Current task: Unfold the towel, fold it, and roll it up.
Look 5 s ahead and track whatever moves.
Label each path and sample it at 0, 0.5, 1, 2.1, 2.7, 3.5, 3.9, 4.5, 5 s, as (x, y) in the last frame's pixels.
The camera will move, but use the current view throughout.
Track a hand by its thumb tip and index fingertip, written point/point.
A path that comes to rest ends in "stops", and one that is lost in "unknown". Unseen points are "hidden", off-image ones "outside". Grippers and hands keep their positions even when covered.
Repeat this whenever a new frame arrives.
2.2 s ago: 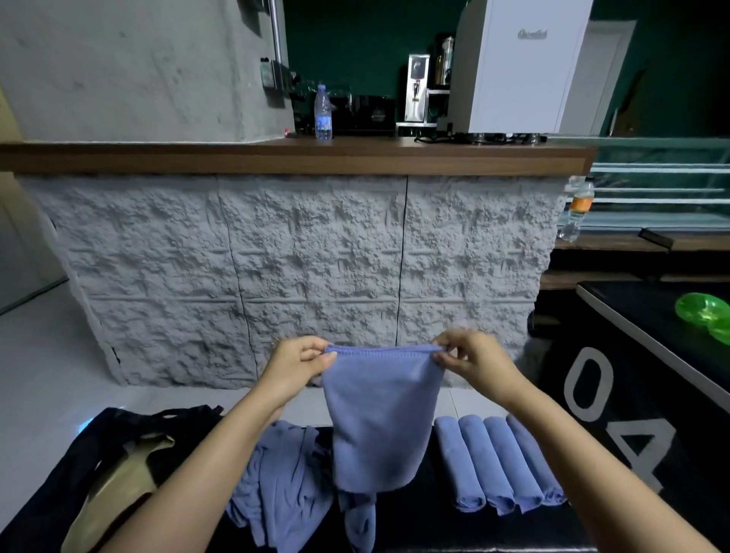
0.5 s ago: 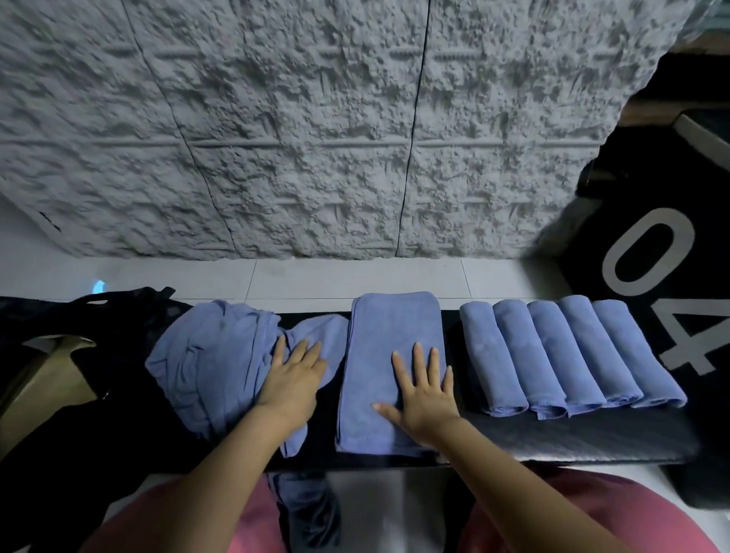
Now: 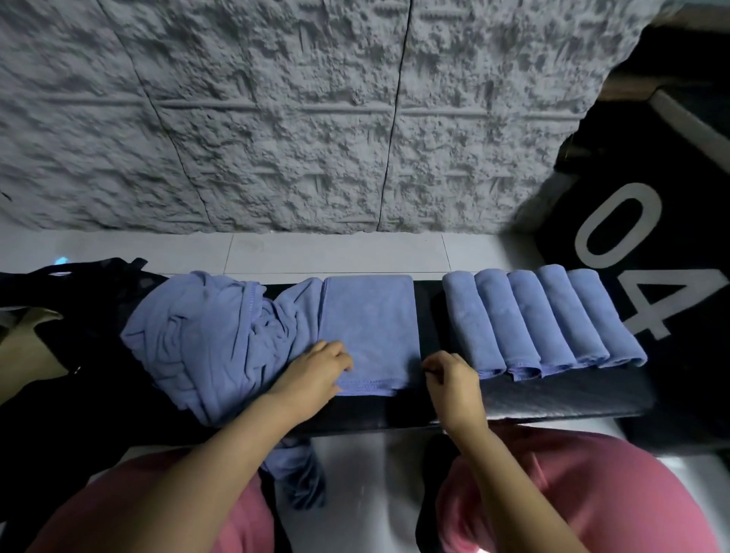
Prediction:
blue microfiber towel: (370, 335) (370, 335) (371, 337) (377, 328) (379, 324) (377, 326) (374, 334) (375, 330) (376, 351)
left hand: (343, 381)/(354, 361) (342, 384)/(348, 371) (342, 389)/(348, 373) (328, 366)/(328, 368) (331, 352)/(331, 346) (332, 366)/(339, 342) (330, 349)/(317, 337) (331, 389)/(340, 347) (339, 342)/(334, 317)
right hand: (434, 377)/(425, 369) (394, 398)/(412, 380) (415, 396)/(413, 378) (411, 389)/(404, 377) (424, 365)/(424, 356) (413, 381)/(408, 350) (417, 357)/(429, 345) (408, 383)/(404, 349) (419, 356)/(422, 342)

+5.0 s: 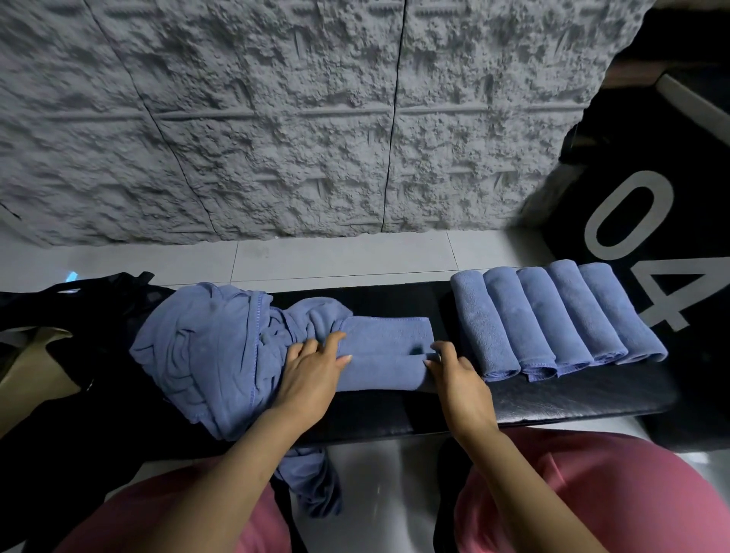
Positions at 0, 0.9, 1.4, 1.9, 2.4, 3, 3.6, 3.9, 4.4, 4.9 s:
blue microfiber towel: (386, 356) (392, 339) (423, 313) (443, 316) (446, 321) (451, 337) stops
left hand: (348, 349)/(342, 323) (372, 367)/(371, 329) (435, 344)/(418, 343) (439, 357)/(431, 337) (309, 390)/(300, 345) (282, 399)/(271, 342) (277, 419)/(269, 354) (261, 469)/(259, 397) (240, 482)/(250, 408) (231, 484)/(246, 410)
right hand: (430, 359)/(432, 345) (425, 371)/(437, 321) (446, 337)/(451, 303) (453, 344)/(446, 317) (441, 358)/(450, 325) (328, 473)/(326, 426) (310, 530)/(311, 506) (306, 513)/(304, 477) outside/(310, 540) (306, 550)/(296, 511)

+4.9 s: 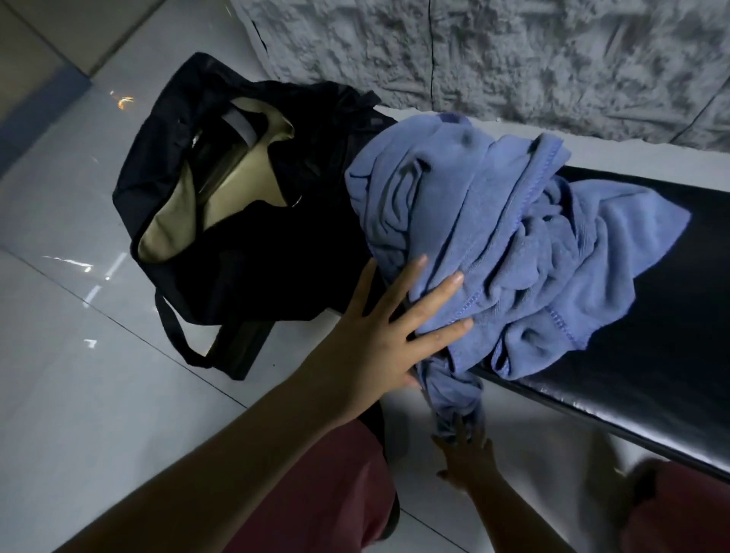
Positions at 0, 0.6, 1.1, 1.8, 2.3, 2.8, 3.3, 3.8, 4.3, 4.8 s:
blue microfiber towel: (454, 401) (434, 376) (483, 552) hidden hidden hidden hidden hidden hidden hidden
left hand: (407, 381)/(459, 305) (396, 379)/(454, 311) (466, 466)/(515, 536) unknown
right hand: (433, 472)/(431, 428) (436, 413)/(429, 412) (550, 479)/(528, 476) unknown

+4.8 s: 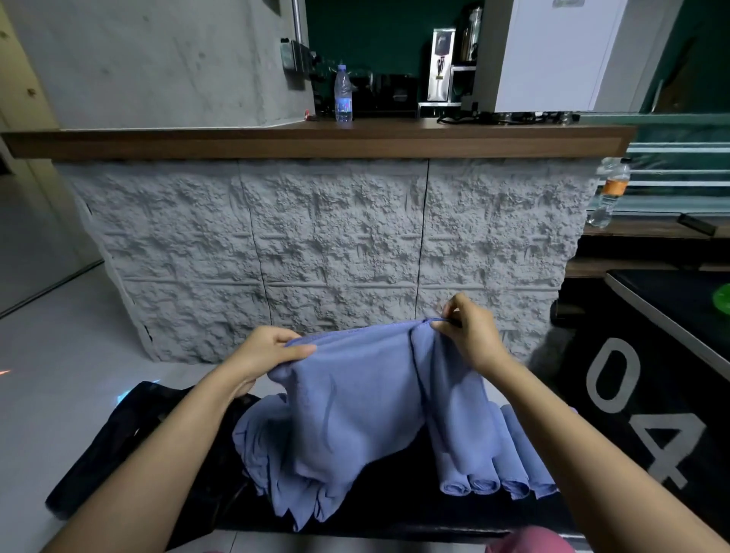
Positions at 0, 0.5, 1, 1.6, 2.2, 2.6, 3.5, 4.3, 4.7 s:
blue microfiber towel: (376, 393) (379, 394) (387, 402) (381, 409) (355, 366) (372, 361) (389, 379) (372, 388) (394, 373)
left hand: (314, 350)/(307, 355) (346, 300)/(348, 300) (364, 303)/(371, 308) (392, 319)/(392, 313) (286, 271)/(293, 280) (274, 304)/(281, 308) (377, 299)/(378, 299) (344, 322)/(350, 316) (345, 332)/(346, 331)
right hand: (433, 324)/(447, 320) (422, 290)/(428, 296) (384, 307)/(381, 306) (382, 315)/(393, 314) (446, 370)/(457, 374) (474, 321)/(474, 313) (392, 307)/(395, 314) (423, 347)/(432, 348) (442, 332)/(447, 341)

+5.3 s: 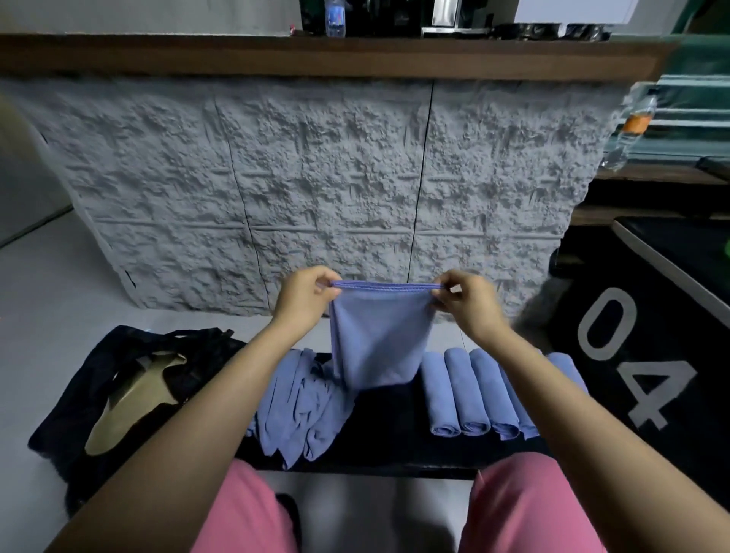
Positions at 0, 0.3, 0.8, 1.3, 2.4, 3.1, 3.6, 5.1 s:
blue microfiber towel: (383, 334) (388, 360) (382, 414) (380, 410) (367, 394) stops
left hand: (336, 292)/(339, 287) (352, 402)/(355, 395) (345, 407)/(340, 367) (328, 407)/(315, 362) (350, 430)/(348, 428) (337, 421)/(336, 418) (336, 449)/(329, 433) (336, 399)/(331, 392)
right hand: (439, 296)/(439, 296) (443, 397)/(442, 402) (385, 426)/(380, 396) (355, 436)/(364, 397) (383, 465)/(379, 441) (410, 446)/(403, 429) (407, 434)/(401, 426) (402, 417)/(404, 413)

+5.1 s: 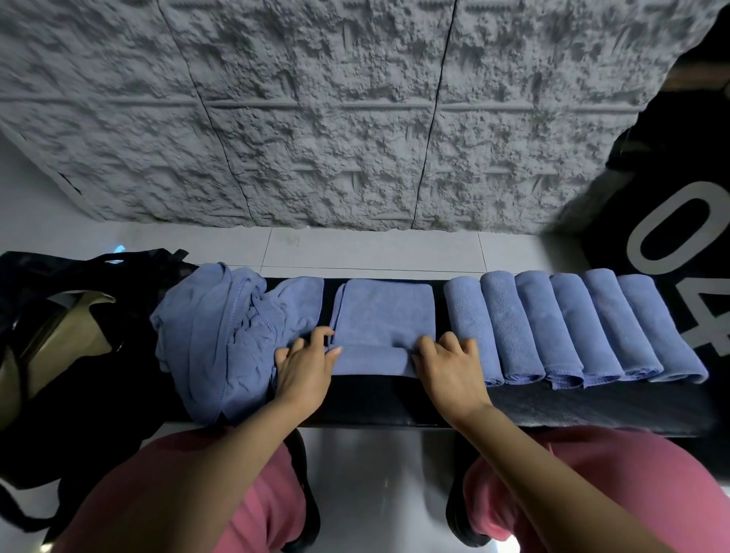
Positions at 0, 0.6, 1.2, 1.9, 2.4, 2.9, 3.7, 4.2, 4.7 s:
blue microfiber towel: (383, 331) (384, 326) (379, 347) (379, 348) (385, 355) (452, 372) (605, 304) (589, 308) (587, 301)
left hand: (336, 342)/(330, 331) (344, 369)/(349, 338) (344, 346)/(340, 342) (350, 367)/(350, 318) (395, 366)/(383, 348) (436, 363)/(458, 351) (576, 263)/(580, 259) (559, 282)/(557, 263) (445, 287)/(449, 276)
right hand: (425, 361)/(429, 358) (423, 369)/(415, 340) (424, 359)/(414, 353) (406, 381)/(398, 351) (392, 367)/(392, 368) (543, 284)/(485, 310) (607, 350)/(642, 319) (604, 321)/(596, 288) (542, 315)/(552, 284)

